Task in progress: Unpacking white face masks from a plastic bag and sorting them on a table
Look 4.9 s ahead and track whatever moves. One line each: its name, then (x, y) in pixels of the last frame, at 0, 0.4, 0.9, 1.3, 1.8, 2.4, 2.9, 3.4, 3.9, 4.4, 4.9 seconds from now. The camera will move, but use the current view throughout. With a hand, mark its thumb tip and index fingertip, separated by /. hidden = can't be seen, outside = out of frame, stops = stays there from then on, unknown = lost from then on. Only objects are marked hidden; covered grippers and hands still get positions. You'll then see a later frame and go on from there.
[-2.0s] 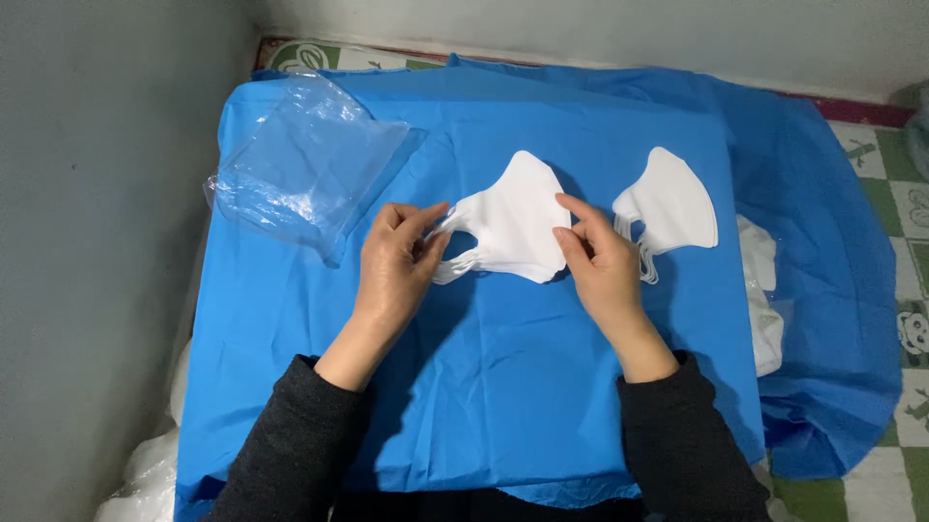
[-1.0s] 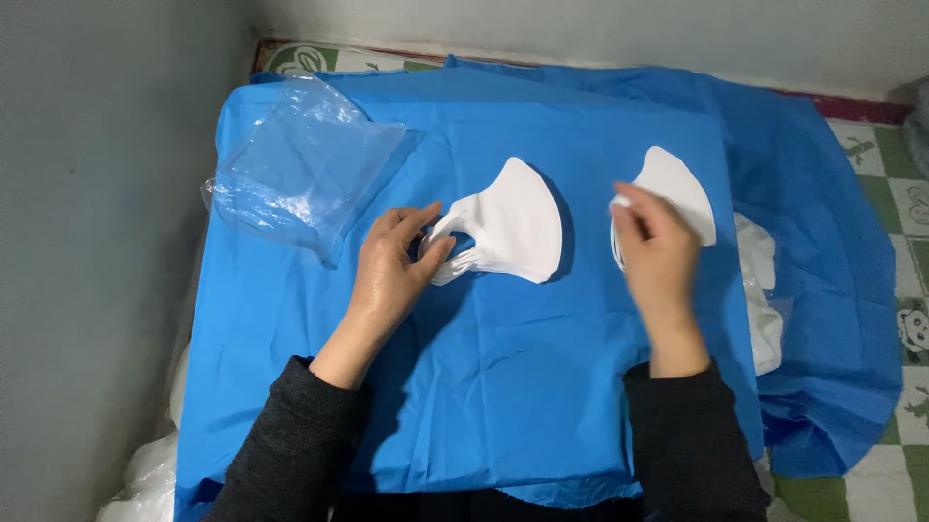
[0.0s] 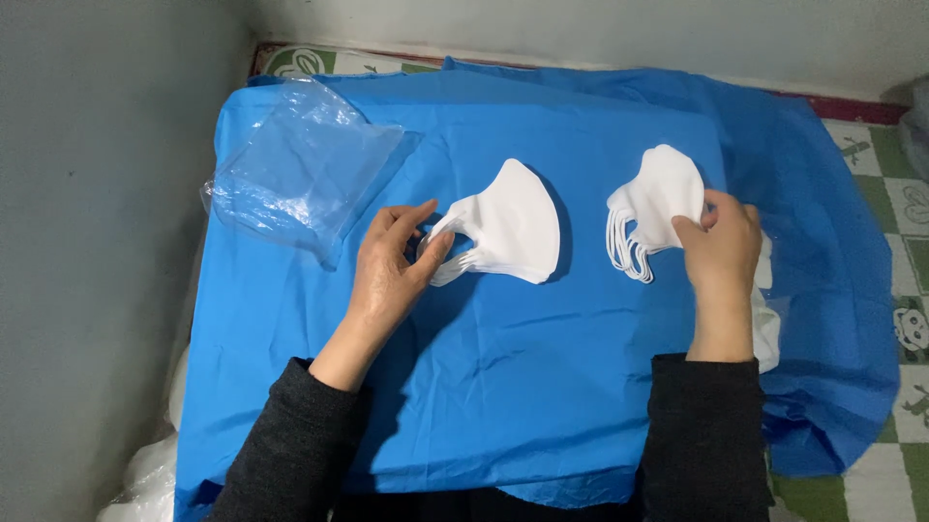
white face mask: (663, 196) (662, 179) (528, 214) (514, 213) (509, 219) (511, 220) (511, 220) (511, 220) (511, 220) (511, 220) hidden
white face mask: hidden (660, 207) (660, 207) (660, 207) (660, 207) (660, 207) (660, 207) (662, 197) (662, 193) (670, 183) (539, 204)
right hand: (683, 219)/(702, 197) (692, 202)/(698, 204) (568, 236)/(569, 211) (565, 230)/(563, 197) (554, 231)/(536, 211) (670, 206)/(674, 183) (680, 217)/(711, 187) (680, 215)/(718, 183) (680, 215)/(706, 185) (705, 201)/(717, 201) (580, 228)/(590, 196)

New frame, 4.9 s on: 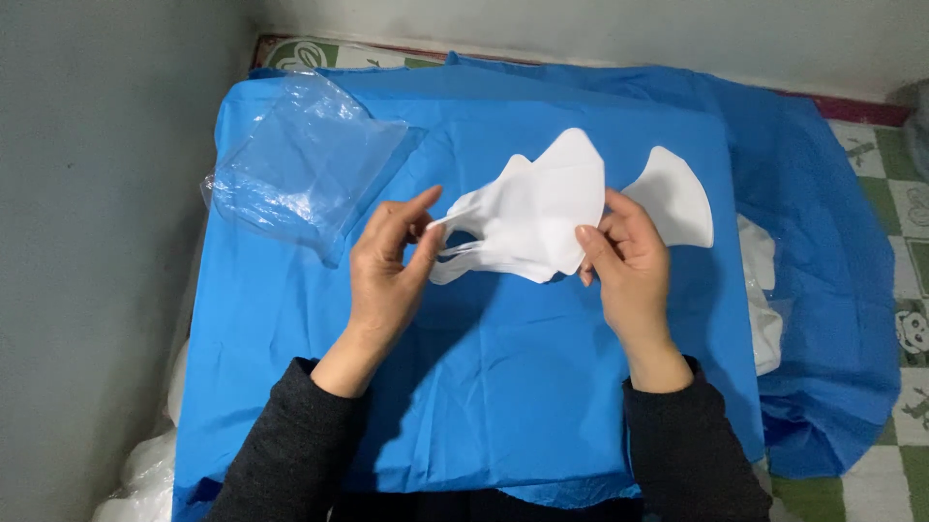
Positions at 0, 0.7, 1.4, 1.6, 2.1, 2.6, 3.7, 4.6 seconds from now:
white face mask: (546, 203) (514, 216) (515, 217) (515, 217) (515, 217) (515, 217) hidden hidden
white face mask: (672, 197) (672, 197) (672, 197) (672, 197) (666, 195) (659, 202) (522, 210) (516, 217)
left hand: (443, 227)/(436, 190) (436, 237)/(449, 211) (453, 233)/(436, 193) (449, 237)/(435, 193) (449, 236)/(435, 194) (450, 236)/(436, 195) (441, 230)/(442, 200) (456, 236)/(427, 186)
right hand: (584, 227)/(595, 195) (555, 230)/(541, 205) (689, 204)/(701, 186) (697, 214)/(729, 185) (686, 214)/(720, 184) (697, 211)/(706, 202) (567, 227)/(569, 198) (686, 199)/(694, 180)

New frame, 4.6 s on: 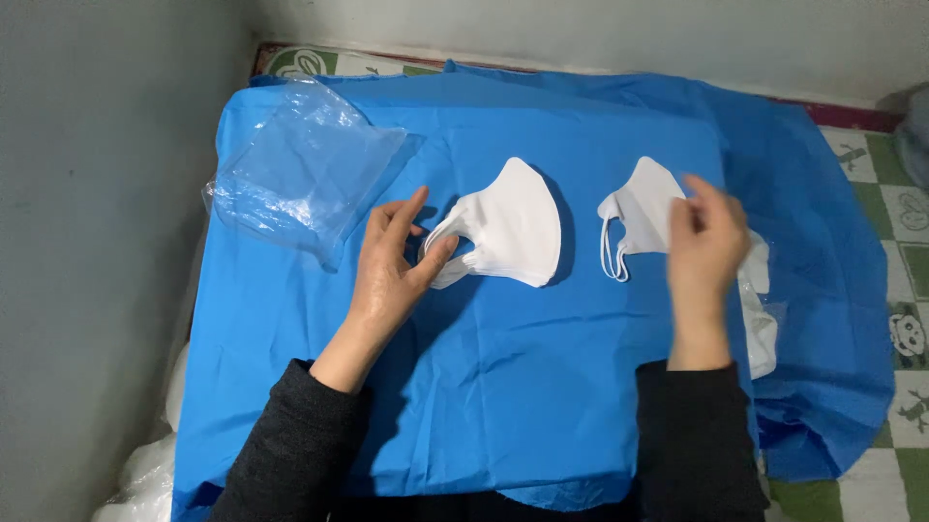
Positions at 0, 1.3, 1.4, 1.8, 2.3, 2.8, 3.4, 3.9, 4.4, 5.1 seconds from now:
white face mask: (644, 207) (547, 209) (536, 207) (520, 212) (513, 217) (510, 220) hidden hidden hidden hidden
stack of white face masks: (509, 229) (509, 229) (509, 229) (509, 229) (509, 229) (511, 228) (515, 232) (537, 244) (518, 250) (523, 250)
left hand: (454, 239)/(425, 190) (476, 258)/(458, 194) (452, 237)/(439, 188) (435, 230)/(436, 195) (443, 234)/(449, 206) (441, 236)/(445, 211) (517, 221)/(472, 195) (514, 276)/(509, 232) (505, 281)/(488, 226) (509, 280)/(494, 236)
right hand: (679, 202)/(687, 184) (577, 238)/(585, 215) (575, 235)/(583, 203) (573, 229)/(576, 198) (562, 229)/(552, 204) (549, 233)/(544, 213) (541, 245)/(544, 213) (530, 267)/(558, 188) (514, 271)/(564, 197) (519, 286)/(544, 212)

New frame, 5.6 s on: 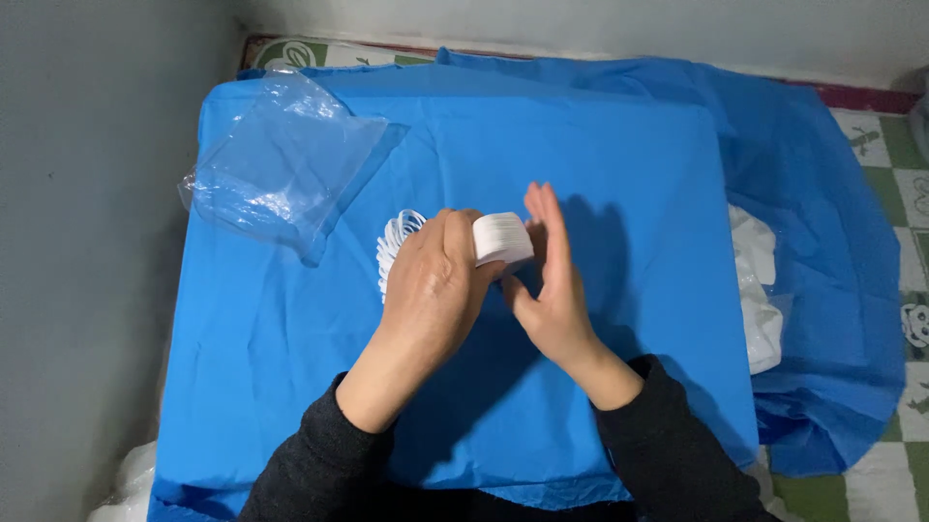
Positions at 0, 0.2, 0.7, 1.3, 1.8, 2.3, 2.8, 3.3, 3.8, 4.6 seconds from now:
stack of white face masks: (492, 241) (491, 239) (490, 258) (478, 264) (477, 264) (477, 283) (477, 274) (459, 274) (459, 275) (461, 265)
clear plastic bag: (282, 165) (282, 165) (282, 165) (282, 165) (300, 157) (403, 161) (436, 163) (429, 156) (435, 161) (444, 174)
left hand: (493, 265)/(473, 223) (498, 265)/(473, 218) (464, 313)/(443, 216) (405, 312)/(385, 259) (242, 190)/(263, 156) (395, 224)/(401, 217) (430, 223)/(434, 207) (421, 210)/(422, 203) (423, 226)/(423, 226) (424, 263)/(356, 193)
right hand: (507, 277)/(547, 188) (500, 285)/(522, 197) (529, 279)/(531, 237) (513, 277)/(520, 220) (513, 269)/(515, 213) (524, 283)/(515, 206) (512, 270)/(506, 210) (500, 270)/(471, 255) (493, 268)/(465, 251) (501, 260)/(483, 235)

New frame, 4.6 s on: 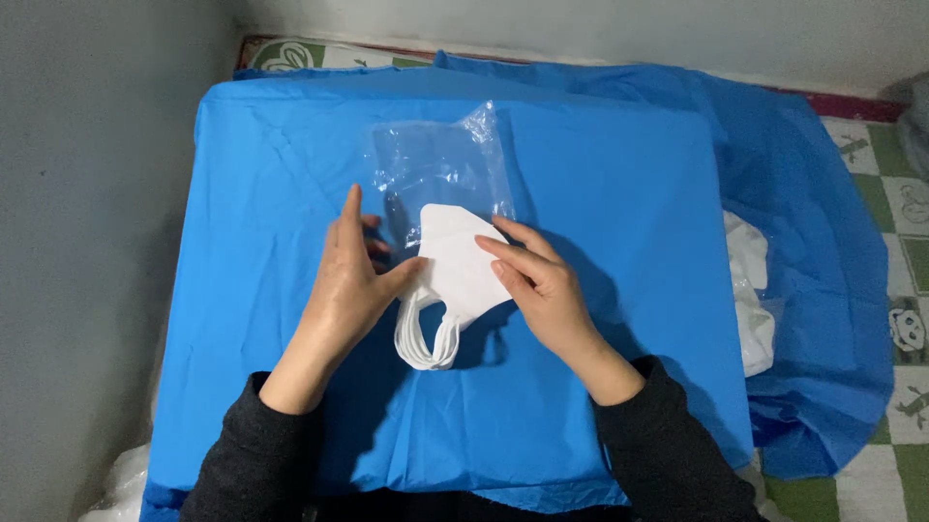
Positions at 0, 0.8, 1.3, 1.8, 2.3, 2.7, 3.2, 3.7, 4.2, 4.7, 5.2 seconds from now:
stack of white face masks: (457, 268) (440, 262) (444, 238) (436, 178) (417, 168) (405, 157) (429, 165) (430, 168) (429, 177) (429, 177) (432, 184)
clear plastic bag: (440, 177) (432, 182) (432, 175) (417, 164) (408, 169) (402, 163) (432, 177) (431, 178) (429, 184) stops
left hand: (420, 266)/(351, 195) (411, 245)/(367, 203) (390, 251)/(371, 182) (398, 261)/(394, 181) (404, 270)/(400, 188) (399, 267)/(402, 185) (382, 251)/(407, 249) (436, 239)/(387, 179) (415, 269)/(396, 253) (412, 228)/(414, 179) (402, 234)/(403, 195)
right hand: (497, 263)/(479, 238) (487, 275)/(459, 240) (478, 252)/(425, 230) (439, 207)/(399, 173) (433, 220)/(401, 186) (429, 201)/(368, 148) (460, 254)/(441, 185) (441, 236)/(451, 191) (452, 285)/(475, 229) (445, 302)/(444, 252) (489, 305)/(462, 268)

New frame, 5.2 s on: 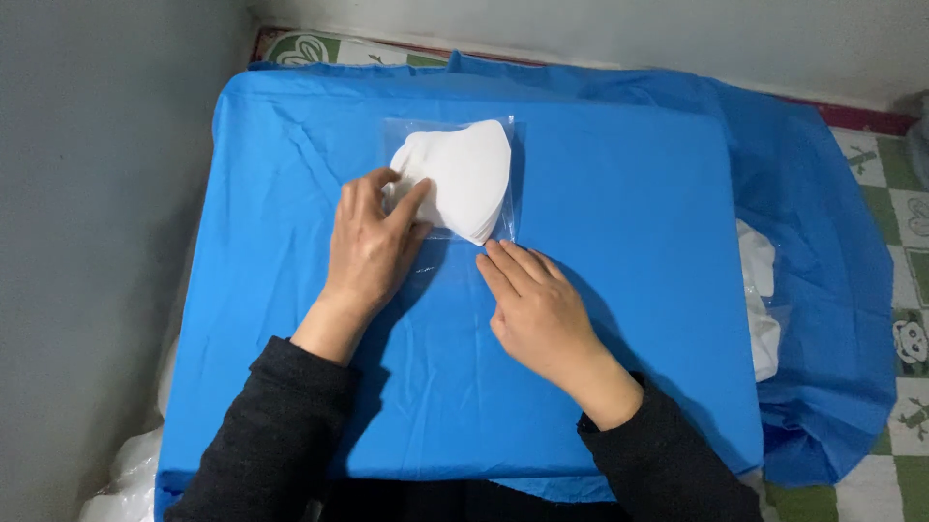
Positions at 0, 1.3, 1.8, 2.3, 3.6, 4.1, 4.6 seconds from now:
stack of white face masks: (454, 177) (469, 194) (471, 192) (469, 230) (776, 341) stops
clear plastic bag: (453, 183) (467, 194) (473, 192) (469, 233) (776, 341) stops
left hand: (420, 227)/(423, 187) (430, 241)/(410, 238) (425, 233)/(391, 187) (446, 278)/(446, 264) unknown
right hand: (505, 299)/(480, 261) (523, 240)/(519, 240) (516, 237)/(526, 232) (547, 241)/(575, 182) (786, 355)/(806, 342) (764, 305)/(762, 277) (662, 315)/(647, 282)

